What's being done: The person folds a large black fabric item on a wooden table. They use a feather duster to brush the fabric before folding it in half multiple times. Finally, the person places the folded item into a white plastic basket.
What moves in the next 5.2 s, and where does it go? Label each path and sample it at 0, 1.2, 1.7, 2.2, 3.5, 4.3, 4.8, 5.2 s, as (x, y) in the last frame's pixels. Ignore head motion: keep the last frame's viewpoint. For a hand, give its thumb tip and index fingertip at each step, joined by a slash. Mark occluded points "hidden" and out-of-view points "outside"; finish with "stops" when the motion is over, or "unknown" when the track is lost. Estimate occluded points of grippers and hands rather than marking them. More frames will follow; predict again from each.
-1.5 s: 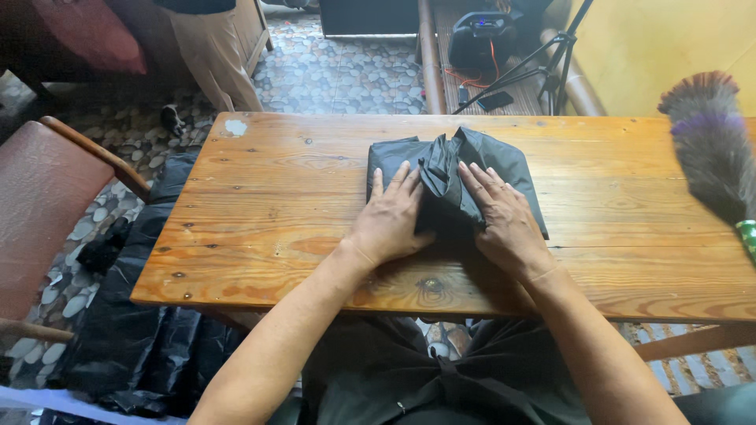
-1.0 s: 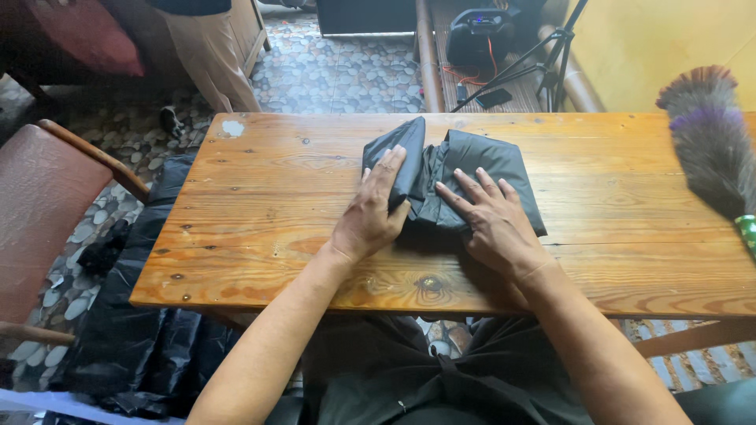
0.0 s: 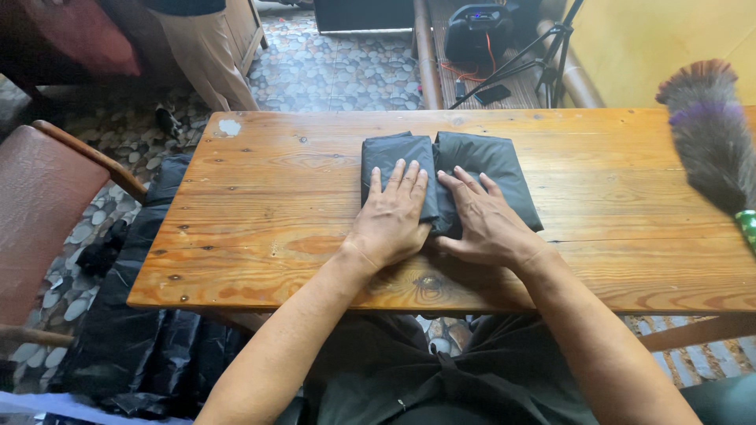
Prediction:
black folded fabric: (442, 185) (439, 185) (441, 184) (441, 188) (395, 175) (422, 167) (432, 160) (431, 179)
left hand: (428, 227)/(424, 174) (439, 236)/(423, 174) (433, 218)/(427, 186) (431, 220)/(427, 186) (372, 140)/(386, 138) (410, 154)/(377, 130) (414, 169)/(389, 174) (423, 198)/(399, 175)
right hand: (433, 248)/(441, 177) (431, 190)/(431, 159) (428, 193)/(427, 165) (504, 171)/(537, 156) (413, 226)/(392, 173) (411, 171)/(430, 155) (435, 175)/(478, 122) (412, 153)/(435, 100)

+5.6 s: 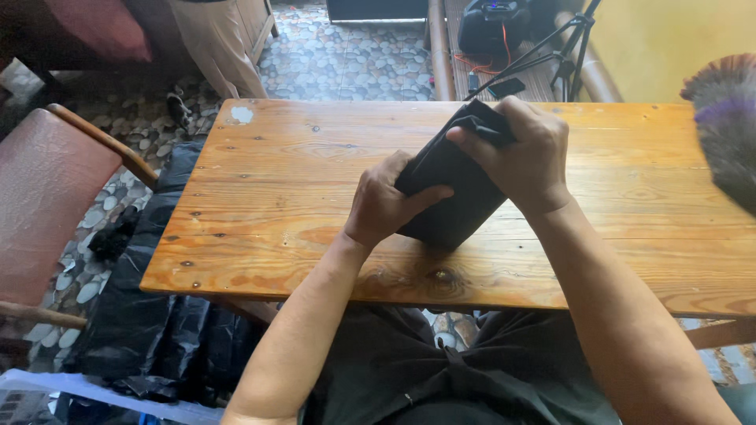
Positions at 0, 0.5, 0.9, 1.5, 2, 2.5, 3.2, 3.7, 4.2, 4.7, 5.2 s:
black folded fabric: (456, 177) (477, 167) (460, 174) (504, 162) (507, 164) (507, 158) (507, 158) (501, 153) (502, 154) (491, 170) (464, 186)
left hand: (449, 191)/(420, 172) (437, 155)/(404, 144) (444, 145)/(427, 139) (459, 184)/(426, 156) (459, 178)/(431, 145) (461, 177)/(437, 150) (452, 173)/(434, 164) (461, 174)/(435, 146) (452, 171)/(445, 160) (458, 182)/(430, 147) (439, 150)/(422, 167)
right hand: (452, 131)/(491, 126) (540, 109)/(530, 143) (475, 133)/(483, 86) (479, 139)/(508, 110) (489, 136)/(516, 109) (495, 130)/(525, 106) (493, 130)/(523, 109) (500, 125)/(530, 105) (495, 127)/(522, 104) (478, 128)/(496, 121) (452, 139)/(458, 155)

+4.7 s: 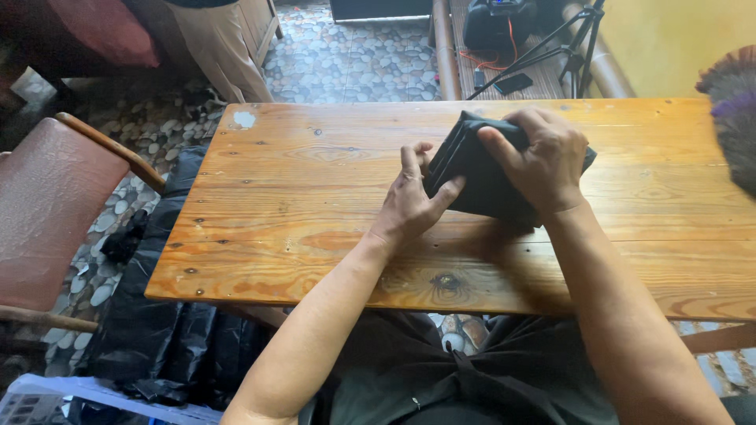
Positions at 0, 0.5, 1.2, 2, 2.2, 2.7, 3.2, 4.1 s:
black folded fabric: (496, 172) (468, 190) (469, 186) (453, 193) (450, 193) (450, 193) (448, 195) (460, 204)
left hand: (462, 185)/(434, 149) (442, 153)/(426, 170) (410, 135)/(417, 160) (408, 139)/(404, 153) (441, 148)/(435, 133) (450, 161)/(430, 149) (446, 164)/(430, 153) (438, 137)/(424, 156)
right hand: (482, 129)/(501, 122) (454, 143)/(462, 158) (529, 121)/(524, 151) (451, 163)/(458, 143) (448, 162)/(456, 142) (448, 161)/(455, 146) (450, 160)/(453, 145) (459, 135)/(464, 147)

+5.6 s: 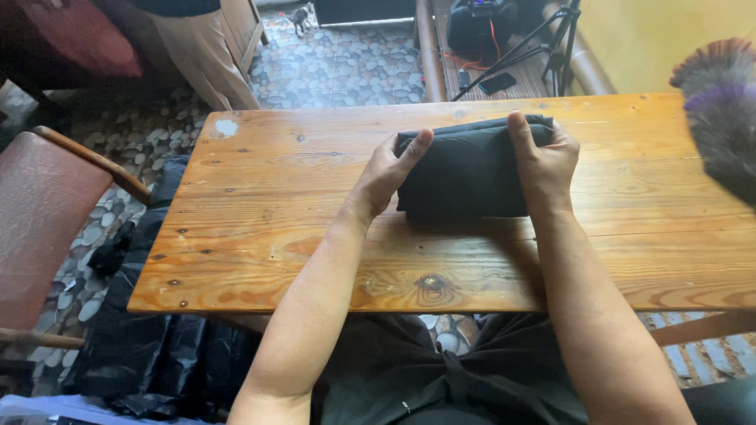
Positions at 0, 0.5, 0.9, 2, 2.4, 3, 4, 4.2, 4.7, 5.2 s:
black folded fabric: (470, 169) (463, 172) (465, 182) (466, 184) (464, 186) (464, 192) (468, 191) (468, 190) (450, 196) (443, 198)
left hand: (425, 131)/(426, 138) (423, 127)/(422, 149) (437, 134)/(436, 157) (431, 215)/(412, 208) (429, 213)/(418, 216) (429, 200)/(427, 177) (456, 183)/(440, 154) (450, 176)/(439, 151) (433, 191)/(418, 158) (429, 182)/(422, 158)
right hand: (511, 111)/(516, 128) (530, 109)/(515, 126) (450, 152)/(457, 117) (451, 148)/(455, 139) (448, 150)/(451, 142) (444, 153)/(444, 143) (449, 155)/(449, 148) (451, 155)/(449, 147) (428, 163)/(424, 142) (428, 173)/(432, 151)

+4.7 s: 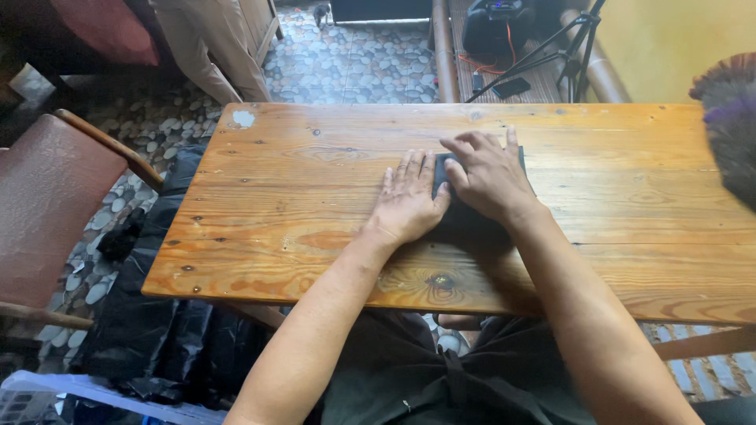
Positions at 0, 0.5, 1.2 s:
right hand: (444, 162)/(440, 141) (444, 171)/(447, 150) (445, 176)/(450, 156)

